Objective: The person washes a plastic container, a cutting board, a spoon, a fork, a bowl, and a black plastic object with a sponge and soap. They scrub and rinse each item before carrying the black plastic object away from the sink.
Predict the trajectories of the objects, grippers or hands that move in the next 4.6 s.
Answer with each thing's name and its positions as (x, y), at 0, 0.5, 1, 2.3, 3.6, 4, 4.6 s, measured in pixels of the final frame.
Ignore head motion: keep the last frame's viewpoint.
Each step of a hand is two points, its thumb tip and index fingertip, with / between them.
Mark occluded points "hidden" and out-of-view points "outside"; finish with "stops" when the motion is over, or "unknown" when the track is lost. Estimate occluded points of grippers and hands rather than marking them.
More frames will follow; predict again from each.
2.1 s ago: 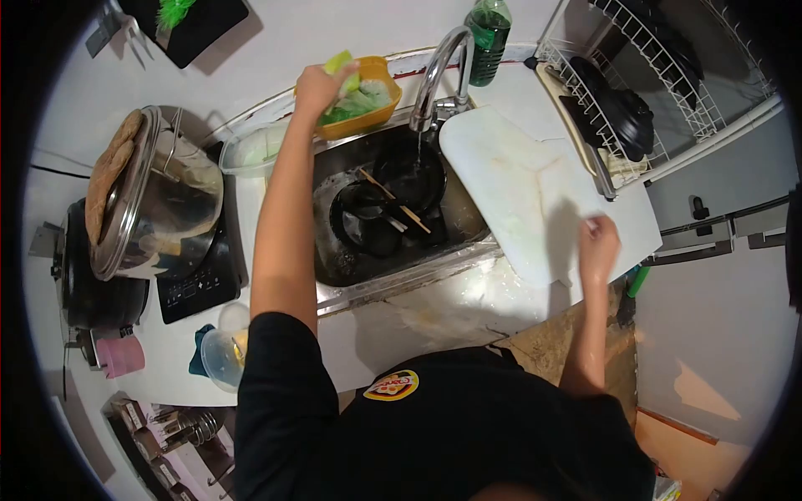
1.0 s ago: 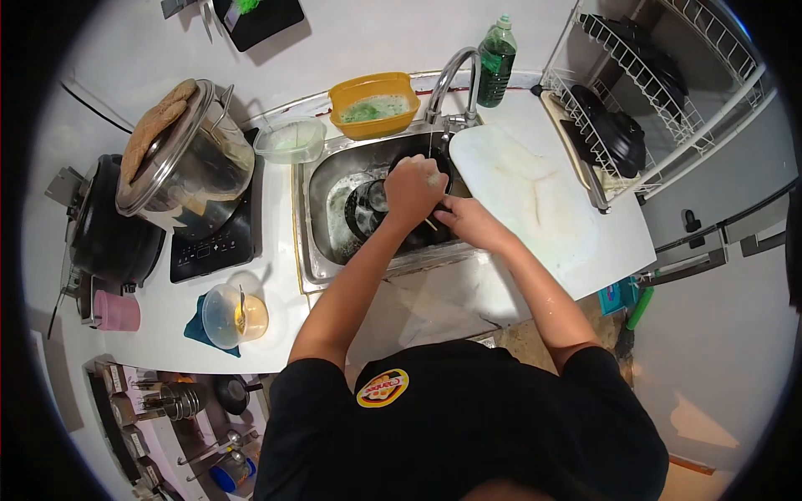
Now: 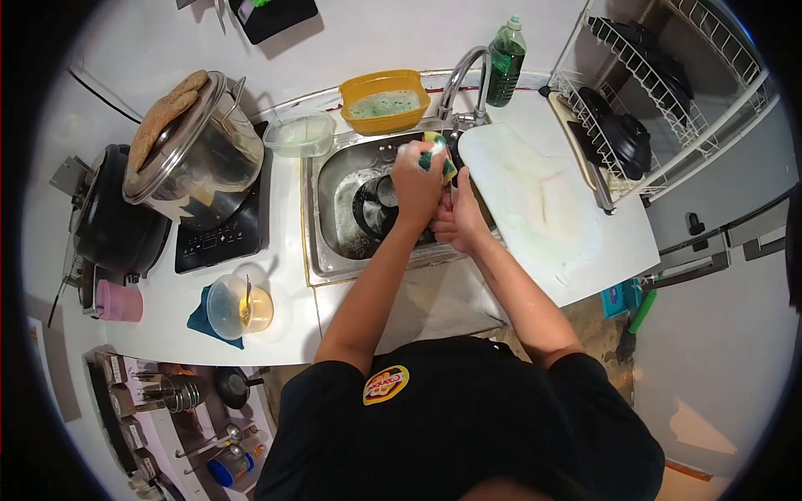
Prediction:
yellow and green sponge: (437, 155) (459, 180) (395, 192) (418, 178) (458, 180) (488, 210) (400, 183)
red plastic spoon: (450, 190) (456, 159) (544, 176) (550, 191) stops
metal spoon and fork: hidden hidden hidden (424, 203) (439, 169) (489, 194) (527, 170)
left hand: (439, 155)/(430, 148) (453, 174)/(449, 172) (393, 195)/(397, 187) (415, 160)/(410, 159) (445, 159)/(459, 166) (497, 196)/(499, 200) (397, 187)/(394, 181)
right hand: (470, 165)/(451, 204) (478, 171)/(450, 201) (548, 184)/(556, 183) (429, 217)/(429, 216) (447, 203)/(444, 216) (492, 175)/(473, 180) (520, 171)/(529, 164)

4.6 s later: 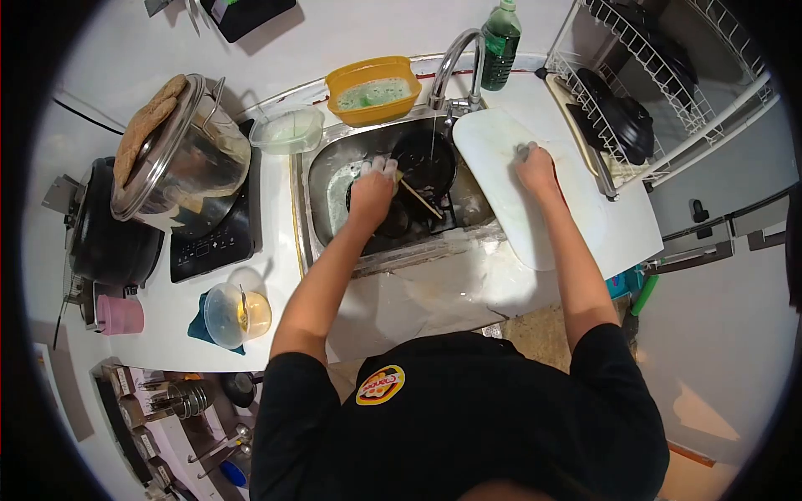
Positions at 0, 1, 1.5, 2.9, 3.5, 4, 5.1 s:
yellow and green sponge: (393, 177) (386, 175) (344, 157) hidden (419, 127) (423, 171) (412, 148)
metal spoon and fork: (526, 157) (536, 182) stops
black plastic cup: hidden hidden (363, 170) (424, 154) (432, 151) (421, 197) (436, 179)
left hand: (391, 181)/(387, 174) (386, 202)/(386, 201) (361, 166)/(357, 168) (434, 188)/(426, 171) (425, 115)/(425, 125) (431, 136)/(421, 146) (410, 106)/(402, 128)
right hand: (519, 159)/(528, 150) (413, 131)/(412, 144) (409, 142)/(412, 146) (423, 127)/(421, 135) (431, 164)/(441, 145) (409, 189)/(422, 161) (443, 170)/(431, 167)

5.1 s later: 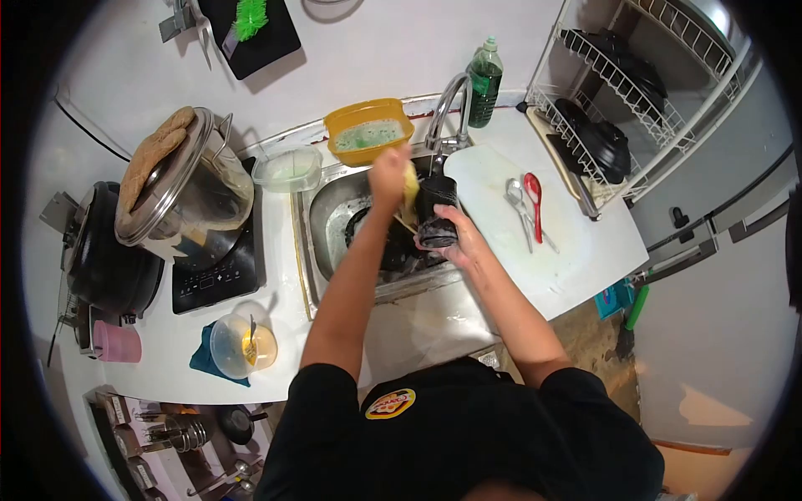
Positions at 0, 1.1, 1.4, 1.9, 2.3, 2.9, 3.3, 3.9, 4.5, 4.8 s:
yellow and green sponge: (409, 185) (431, 175) (444, 171) (409, 177) (433, 187) (433, 179) (425, 189) (443, 199) (434, 188) (427, 191)
black plastic cup: (436, 212) (430, 183) (436, 191) (429, 205) (430, 215) (443, 215) (443, 195) (431, 215) (444, 218) (443, 217)
left hand: (406, 147)/(399, 167) (423, 163)/(415, 168) (435, 159)/(428, 164) (418, 150)/(418, 162) (431, 157)/(425, 168) (435, 160)/(439, 167) (416, 164)/(408, 178) (440, 167)/(428, 175) (434, 165)/(428, 179) (428, 164)/(435, 179)
right hand: (440, 204)/(428, 202) (425, 159)/(412, 160) (437, 162)/(420, 166) (435, 201)/(418, 199) (425, 216)/(424, 201) (444, 200)/(429, 196) (449, 177)/(431, 180) (423, 220)/(431, 195) (441, 219)/(436, 201) (441, 213)/(433, 203)

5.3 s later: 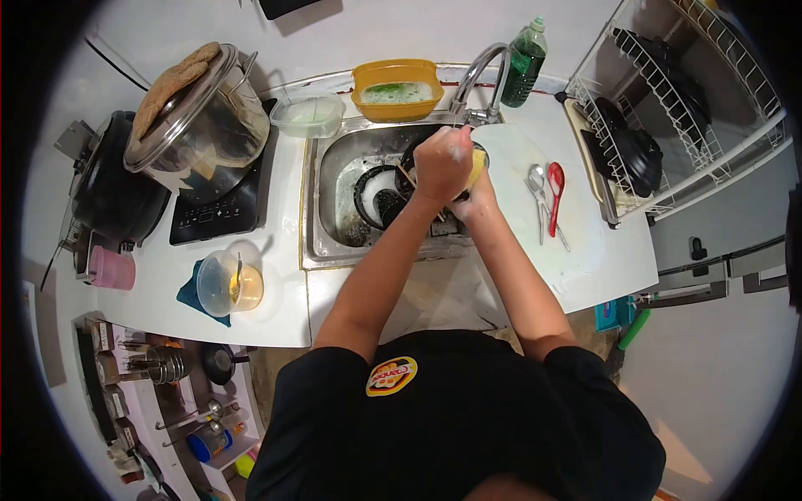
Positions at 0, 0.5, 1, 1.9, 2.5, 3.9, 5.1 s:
yellow and green sponge: (475, 168) (390, 196) (357, 194) (428, 91) (428, 138) (441, 131) (407, 131)
black plastic cup: (469, 173) (540, 182) (540, 193) stops
black plastic cup: (390, 208) (390, 208) (409, 170) (455, 148) (443, 170) (452, 166) (454, 136)
left hand: (472, 134)/(462, 148) (396, 210)/(391, 194) (397, 171)/(384, 173) (428, 87)/(426, 78) (429, 125)/(420, 126) (445, 115)/(450, 113) (412, 146)/(409, 136)
right hand: (465, 150)/(457, 152) (532, 196)/(555, 156) (404, 198)/(421, 143) (468, 131)/(447, 135) (456, 148)/(433, 152) (462, 148)/(443, 144) (474, 127)/(460, 120)

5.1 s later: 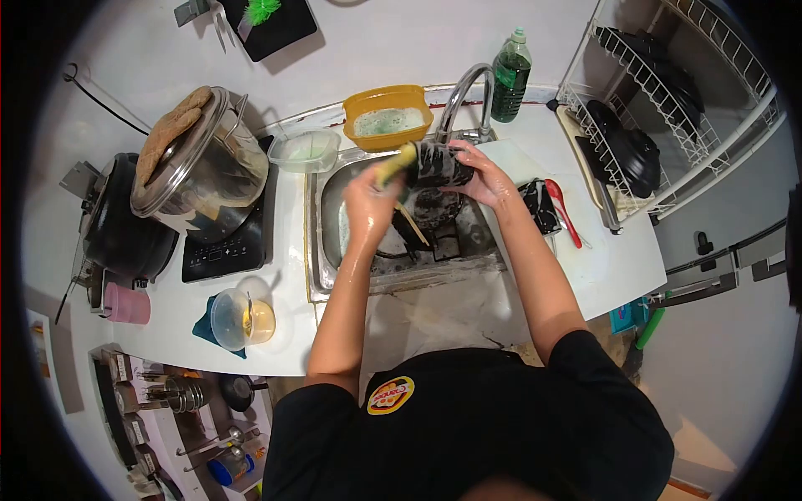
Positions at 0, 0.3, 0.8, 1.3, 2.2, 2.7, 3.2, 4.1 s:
yellow and green sponge: (396, 165) (410, 176) (432, 193) (454, 211) (428, 184) (451, 202) (414, 174) (407, 117)
black plastic cup: (441, 165) (432, 189) (456, 193) (445, 223) (443, 217) (458, 193) (441, 192) (510, 224)
left hand: (402, 180)/(399, 169) (449, 198)/(456, 189) (458, 183)/(457, 172) (463, 173)/(448, 176) (438, 164)/(440, 172) (446, 175)/(442, 175) (407, 154)/(410, 152) (411, 89)/(395, 91)
right hand: (461, 154)/(448, 147) (428, 160)/(418, 163) (460, 166)/(437, 173) (424, 223)/(447, 170) (435, 222)/(438, 207) (463, 167)/(440, 165) (435, 179)/(432, 178) (506, 241)/(531, 196)

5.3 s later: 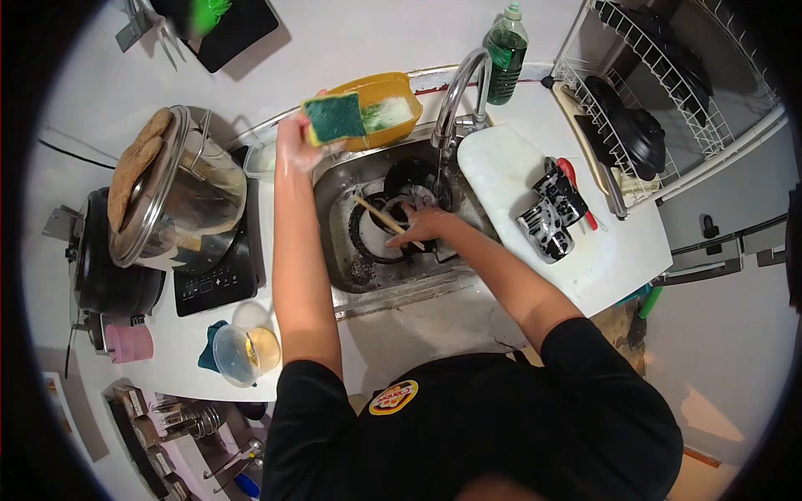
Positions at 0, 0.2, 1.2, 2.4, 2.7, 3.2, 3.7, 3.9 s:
yellow and green sponge: (333, 118) (332, 182) (440, 208) (418, 205) (424, 206) (446, 235) (442, 206) (461, 216)
black bowl: (415, 190) (416, 197) (412, 187) (418, 228) (419, 243) (419, 251) (456, 203) (452, 197)
left hand: (307, 111)/(327, 94) (292, 185)/(307, 164) (451, 212)/(450, 180) (416, 196)/(417, 184) (418, 186)/(409, 196) (438, 201)/(434, 199) (451, 199)/(445, 192) (468, 226)/(471, 212)
right hand: (392, 250)/(407, 205) (391, 249)/(398, 224) (449, 180)/(436, 178) (431, 241)/(422, 230) (432, 240)/(429, 230) (436, 248)/(427, 231) (480, 189)/(462, 183) (488, 187)/(468, 184)

